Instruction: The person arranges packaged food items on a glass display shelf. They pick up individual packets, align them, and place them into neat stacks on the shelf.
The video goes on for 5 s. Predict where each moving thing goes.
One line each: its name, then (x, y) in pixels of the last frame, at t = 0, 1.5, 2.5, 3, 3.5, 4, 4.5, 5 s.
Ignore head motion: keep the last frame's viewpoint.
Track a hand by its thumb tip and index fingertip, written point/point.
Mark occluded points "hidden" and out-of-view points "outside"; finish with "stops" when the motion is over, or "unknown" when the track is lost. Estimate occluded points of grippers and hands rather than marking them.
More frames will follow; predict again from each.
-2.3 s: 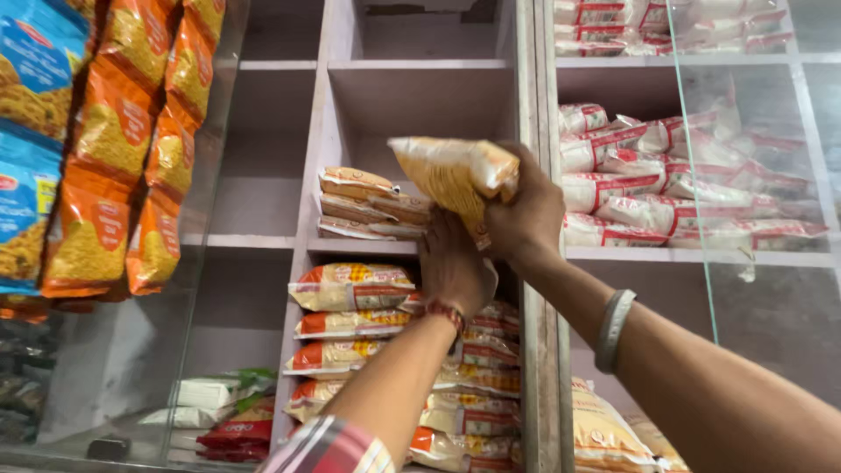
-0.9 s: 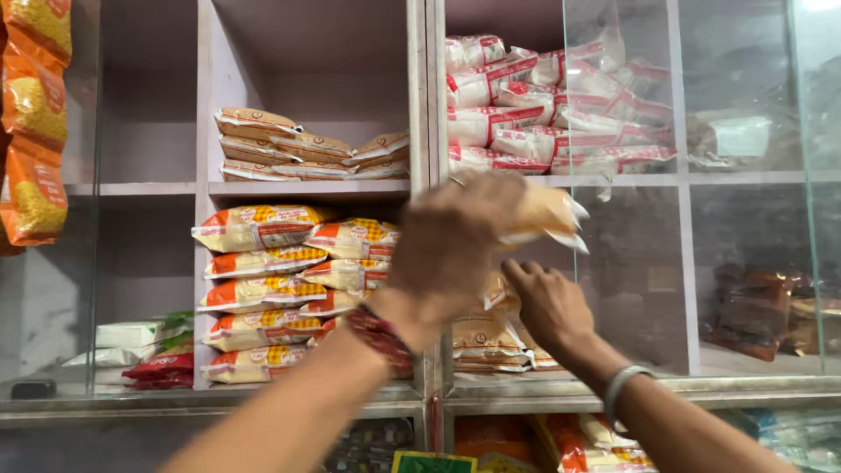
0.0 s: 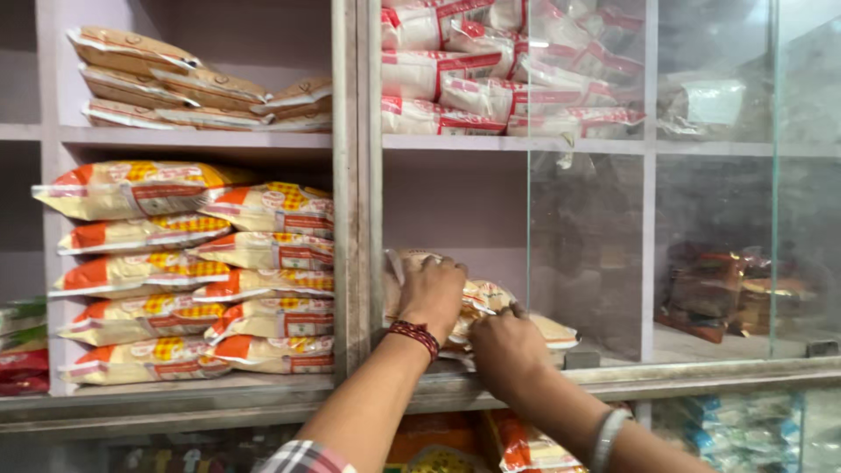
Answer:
tan soybean oil pouch: (484, 302) (461, 295) (496, 305) (469, 313) hidden hidden hidden hidden
tan soybean oil pouch: (427, 279) (411, 297) (421, 312) stops
tan soybean oil pouch: (134, 51) (134, 51) (134, 51) (134, 51) (134, 51) (137, 39) (138, 36) (120, 20)
left hand: (455, 281)/(462, 272) (440, 343)/(416, 285) (429, 297)/(414, 269) (411, 178)/(403, 142) (123, 78)/outside (30, 40)/outside (65, 77)/outside (82, 81)/outside
right hand: (485, 349)/(487, 344) (457, 336)/(452, 310) (452, 300)/(447, 271) (390, 157)/(394, 143) (175, 79)/(174, 38) (66, 72)/(47, 5) (82, 75)/(87, 15) (88, 69)/(89, 2)

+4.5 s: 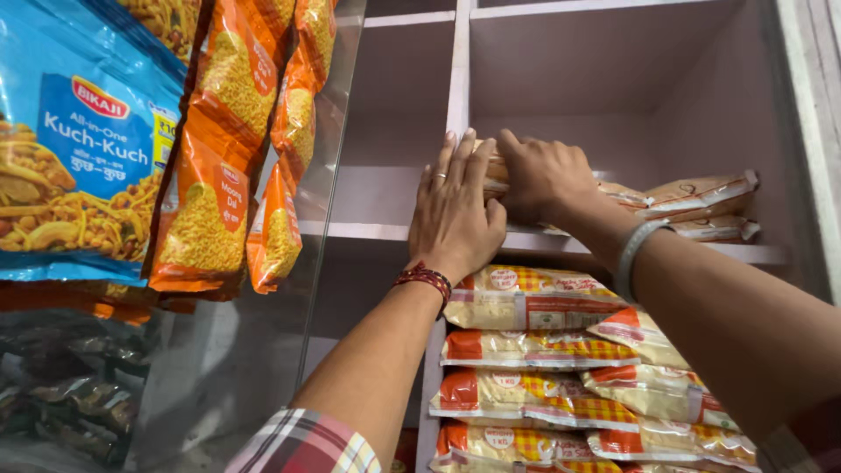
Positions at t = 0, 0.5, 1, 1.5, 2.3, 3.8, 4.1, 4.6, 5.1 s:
tan soybean oil pouch: (499, 168) (504, 155) (506, 157) (580, 136) (690, 74) outside outside stops
tan soybean oil pouch: (495, 203) (495, 203) (495, 203) (495, 203) (607, 183) (524, 170) (526, 167) (505, 166) (503, 177)
left hand: (491, 203)/(483, 136) (516, 206)/(455, 112) (528, 214)/(468, 132) (591, 220)/(601, 196) (605, 176)/(611, 164) (546, 191)/(563, 168) (537, 185)/(559, 161) (498, 180)/(496, 97) (493, 191)/(480, 132)
right hand: (492, 201)/(508, 152) (511, 196)/(526, 140) (524, 188)/(516, 138) (608, 135)/(607, 139) (806, 58)/outside outside outside (524, 211)/(540, 133) (543, 214)/(504, 144)

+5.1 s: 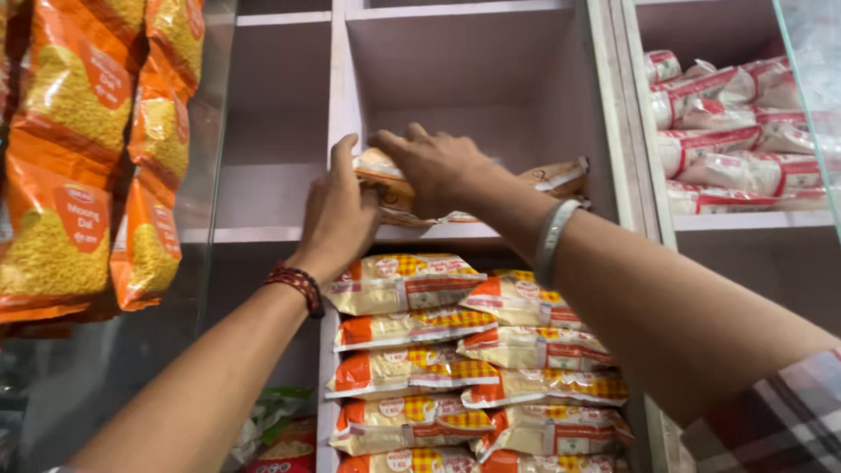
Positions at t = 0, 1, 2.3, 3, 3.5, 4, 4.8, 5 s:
tan soybean oil pouch: (386, 171) (489, 145) outside outside outside (790, 419) (816, 413) (835, 390)
tan soybean oil pouch: (394, 201) (411, 193) (755, 323) outside (758, 357) (662, 372) (698, 377) (709, 398)
left hand: (370, 187)/(350, 131) (421, 192)/(412, 177) outside outside (779, 354)/(763, 342) (703, 404)/(679, 359) (783, 426)/(745, 375) outside
right hand: (416, 204)/(376, 142) (499, 151)/(508, 106) outside outside outside outside/(754, 385) outside/(818, 368) outside

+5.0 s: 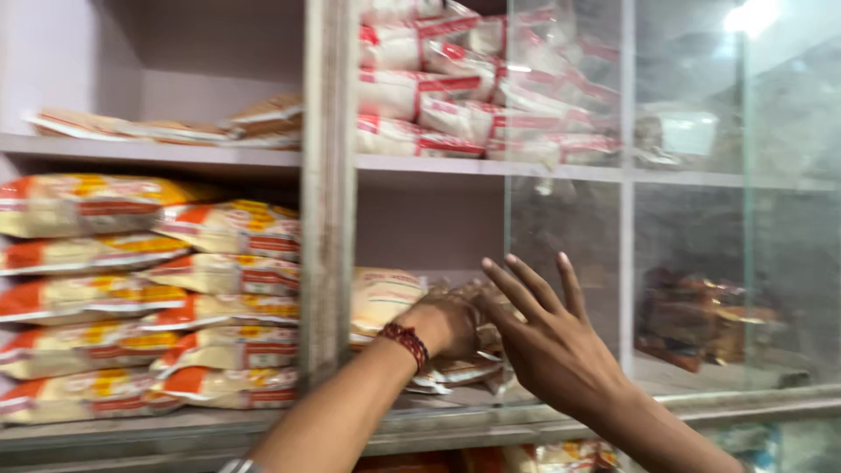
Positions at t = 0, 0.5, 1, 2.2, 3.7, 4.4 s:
tan soybean oil pouch: (480, 309) (540, 323) (545, 329) (531, 309) stops
tan soybean oil pouch: (385, 302) (385, 302) (385, 302) (385, 302) (402, 297) (414, 312)
sliding glass door panel: (628, 184) (628, 184) (641, 201) (630, 199) (632, 205) (687, 212)
left hand: (503, 339)/(501, 294) (557, 321)/(524, 309) (555, 292)/(540, 288) (566, 310)/(550, 301) (455, 376)/(442, 289) (458, 335)/(454, 279)
right hand: (514, 333)/(482, 292) (644, 360)/(647, 300) (579, 337)/(601, 276) (477, 356)/(459, 329) (498, 330)/(496, 291) (588, 329)/(575, 272)

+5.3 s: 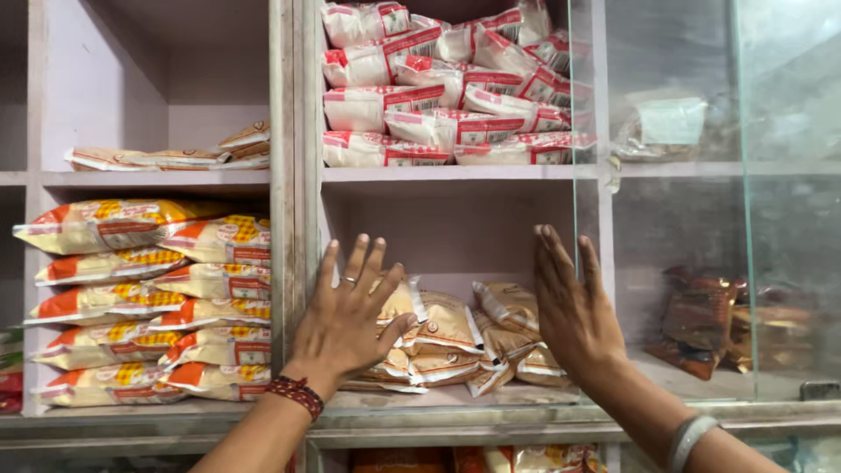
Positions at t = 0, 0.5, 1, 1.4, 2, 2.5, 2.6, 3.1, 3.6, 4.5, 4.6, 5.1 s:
tan soybean oil pouch: (246, 137) (246, 137) (246, 137) (246, 137) (246, 137) (246, 137) (246, 137) (246, 137) (220, 127) (141, 148) (130, 192) (421, 321)
tan soybean oil pouch: (248, 151) (248, 151) (248, 151) (248, 151) (248, 151) (248, 151) (248, 151) (248, 151) (210, 144) (122, 126) (121, 132) (401, 244)
sliding glass door panel: (710, 184) (678, 184) (688, 181) (694, 182) (686, 182) (654, 172) stops
left hand: (413, 317)/(401, 261) (409, 313)/(396, 253) (408, 317)/(393, 258) (411, 325)/(398, 263) (414, 326)/(397, 261) (400, 319)/(392, 280) (354, 304)/(351, 266) (104, 169)/(105, 130) (189, 155)/(154, 96) (121, 135)/(103, 95) (97, 138)/(70, 91) (352, 257)/(388, 220)
right hand: (551, 296)/(533, 239) (559, 296)/(549, 240) (548, 287)/(536, 230) (550, 291)/(541, 232) (566, 292)/(552, 242) (526, 303)/(519, 267) (462, 298)/(462, 259) (192, 148)/(183, 125) (205, 122)/(219, 123) (117, 185)/(52, 109) (125, 248)/(18, 138) (404, 359)/(371, 284)

